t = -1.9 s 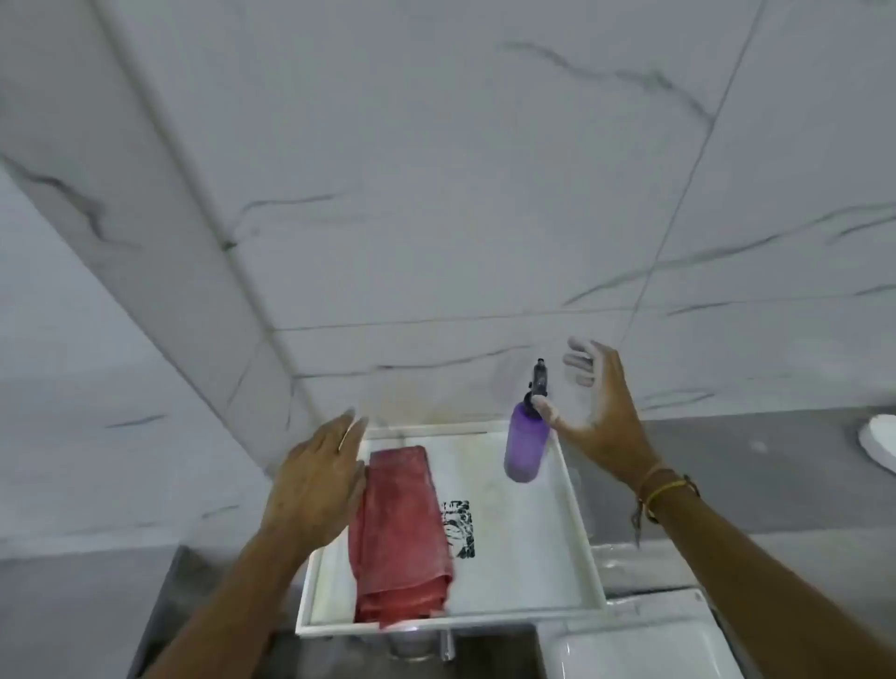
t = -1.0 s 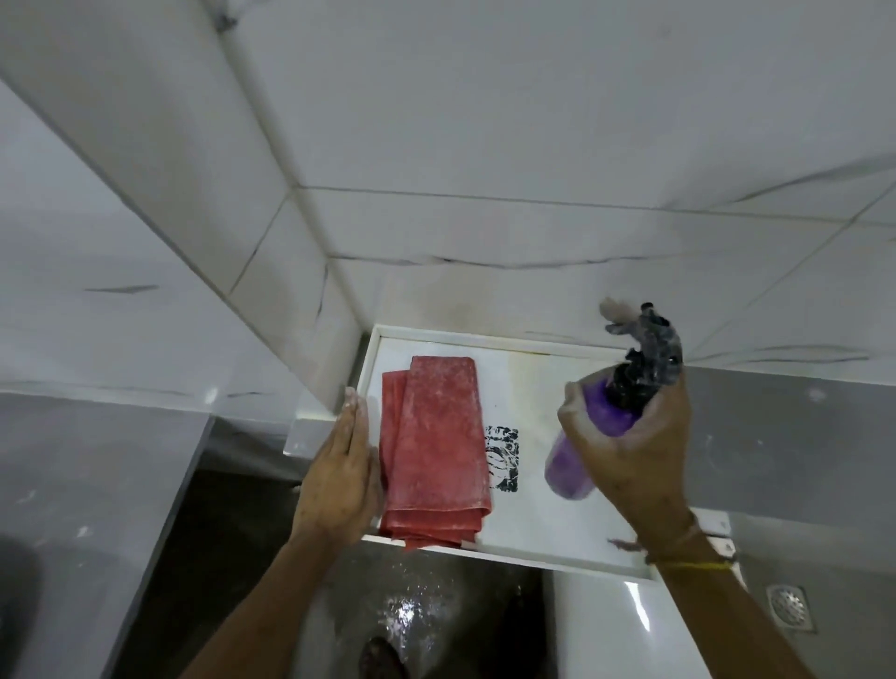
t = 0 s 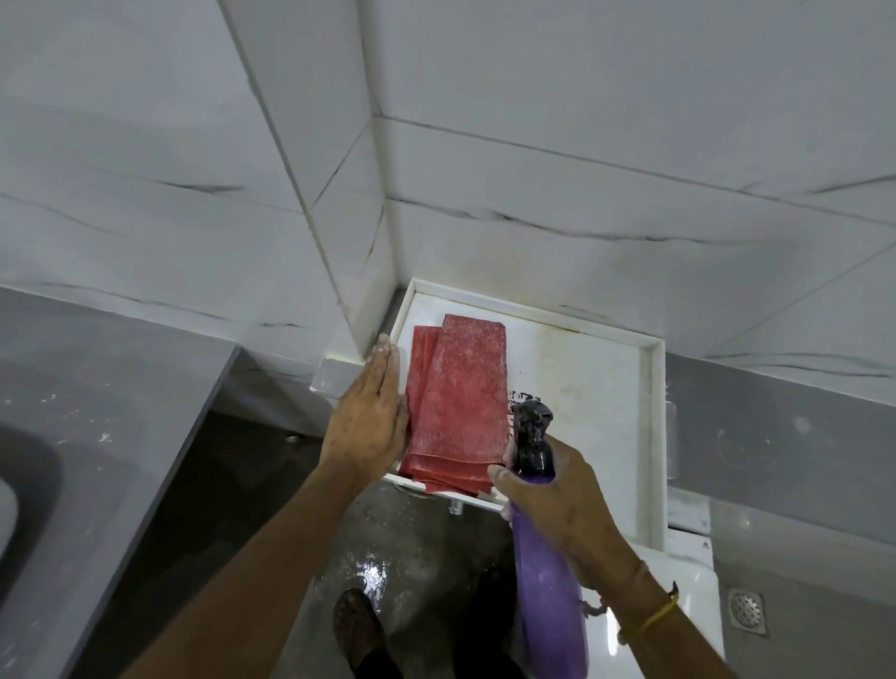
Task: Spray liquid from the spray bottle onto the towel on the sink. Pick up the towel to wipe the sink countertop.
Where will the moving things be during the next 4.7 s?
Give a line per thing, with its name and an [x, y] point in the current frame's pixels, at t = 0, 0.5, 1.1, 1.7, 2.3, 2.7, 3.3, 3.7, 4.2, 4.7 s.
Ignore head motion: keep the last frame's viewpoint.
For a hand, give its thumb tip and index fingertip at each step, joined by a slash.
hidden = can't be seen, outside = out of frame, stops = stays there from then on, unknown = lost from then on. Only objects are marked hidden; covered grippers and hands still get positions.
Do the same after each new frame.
purple spray bottle: [546, 567] [552, 570] [553, 573] [553, 576] [550, 560] [555, 564] [634, 388] [638, 345] stops
folded red towel: [458, 405] [458, 405] [458, 405] [458, 405] [458, 405] [458, 405] [458, 405] [463, 404] [460, 406] [479, 391]
left hand: [410, 394]/[388, 342] [410, 393]/[390, 343] [411, 394]/[389, 342] [411, 394]/[390, 342] [410, 393]/[389, 342] [411, 393]/[388, 343] [435, 385]/[419, 345] [453, 376]/[414, 358] [471, 353]/[449, 360] [504, 355]/[487, 333]
right hand: [488, 466]/[499, 463] [500, 466]/[508, 470] [494, 459]/[501, 458] [477, 476]/[491, 481] [494, 455]/[510, 472] [492, 452]/[506, 466] [648, 321]/[695, 285] [658, 290]/[698, 270] [669, 338]/[746, 333] [556, 403]/[605, 362]

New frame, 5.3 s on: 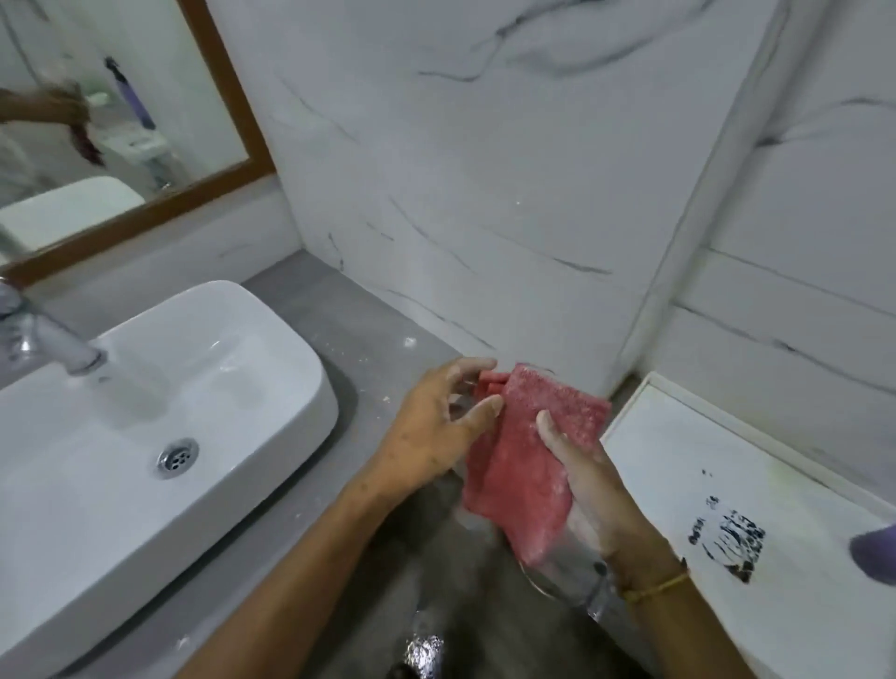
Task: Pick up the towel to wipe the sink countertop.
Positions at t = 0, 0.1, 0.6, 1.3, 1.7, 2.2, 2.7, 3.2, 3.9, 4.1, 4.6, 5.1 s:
folded red towel: [529, 459] [480, 452] [391, 297] [353, 329] [379, 342] [405, 359] [414, 375] [396, 415] [329, 482] [225, 589] [200, 634] outside
left hand: [504, 395]/[506, 364] [405, 383]/[409, 369] [227, 360]/[241, 345] [281, 300]/[240, 293] [280, 307]/[245, 299] [279, 304]/[245, 296] [298, 321]/[255, 300] [313, 342]/[276, 328] [370, 470]/[338, 454] [267, 579]/[224, 560] [231, 607]/[201, 604] outside
right hand: [538, 414]/[518, 402] [484, 414]/[473, 407] [380, 287]/[388, 271] [310, 356]/[308, 330] [354, 354]/[353, 328] [378, 381]/[371, 353] [394, 391]/[398, 362] [377, 433]/[391, 402] [292, 372]/[309, 334] [292, 372]/[302, 331] [42, 635]/[15, 571] outside

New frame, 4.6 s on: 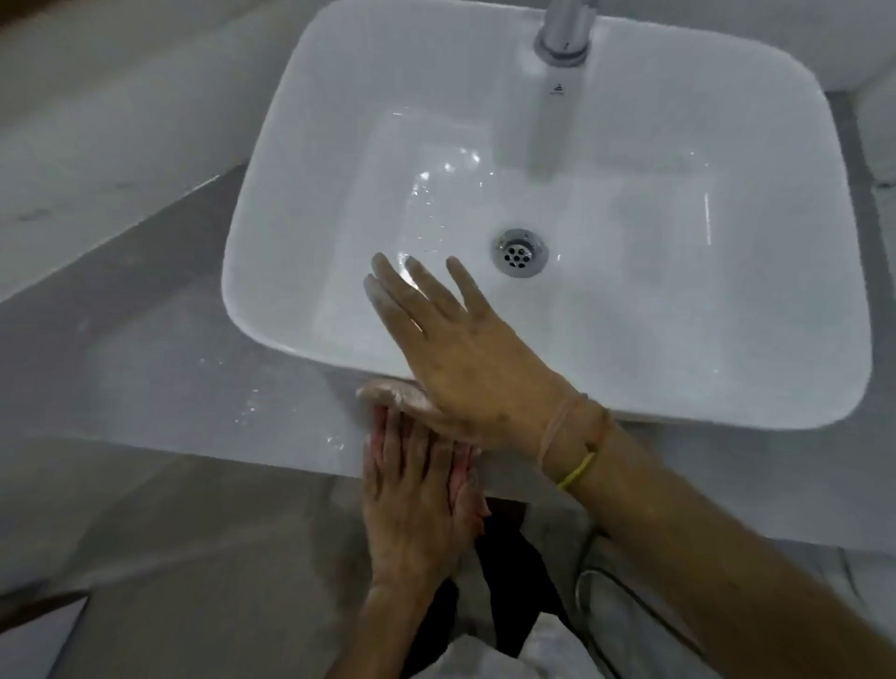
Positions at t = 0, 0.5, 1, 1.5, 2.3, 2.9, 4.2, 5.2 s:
folded red towel: [424, 462] [171, 412] [147, 397] [157, 383] [161, 320] [183, 339] [62, 386] [212, 326]
left hand: [459, 466]/[432, 417] [178, 349]/[150, 316] [163, 357]/[143, 326] [184, 334]/[159, 296] [203, 280]/[188, 242] [201, 296]/[186, 258] [81, 408]/[83, 354] [186, 274]/[154, 268]
right hand: [358, 385]/[372, 272] [284, 387]/[307, 269] [285, 380]/[317, 281] [282, 374]/[321, 288] [292, 370]/[334, 279] [287, 368]/[338, 278] [288, 366]/[348, 278] [171, 380]/[201, 346]

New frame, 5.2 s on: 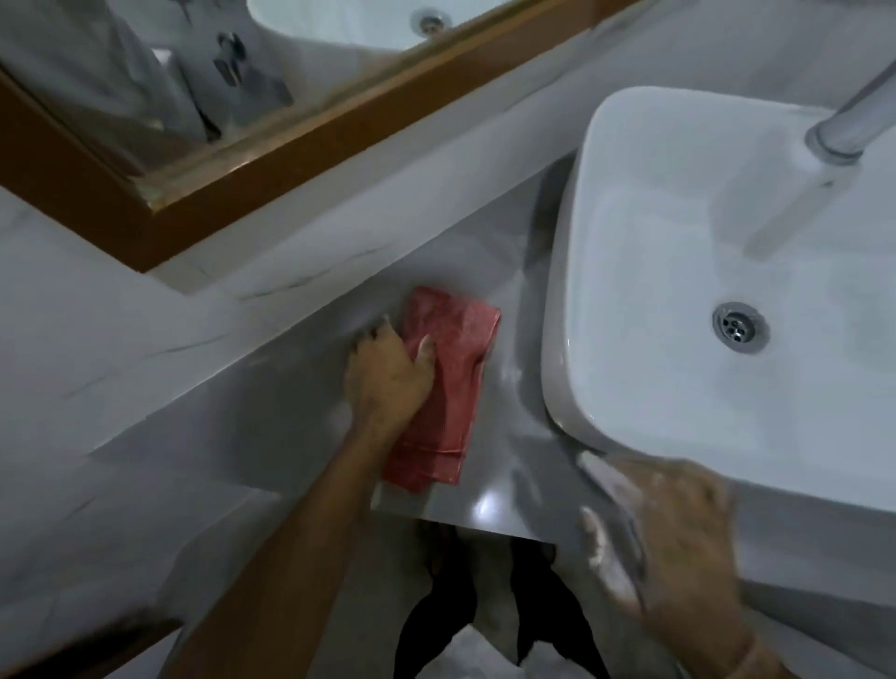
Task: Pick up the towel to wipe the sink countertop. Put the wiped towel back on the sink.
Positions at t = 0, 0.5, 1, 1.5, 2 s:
folded red towel: [440, 388] [440, 409] [742, 605] outside outside
left hand: [425, 339]/[379, 327] [445, 364]/[445, 339] [835, 636]/[888, 607] outside outside
right hand: [590, 492]/[575, 447] [485, 496]/[522, 436] [648, 624]/[650, 576] outside outside

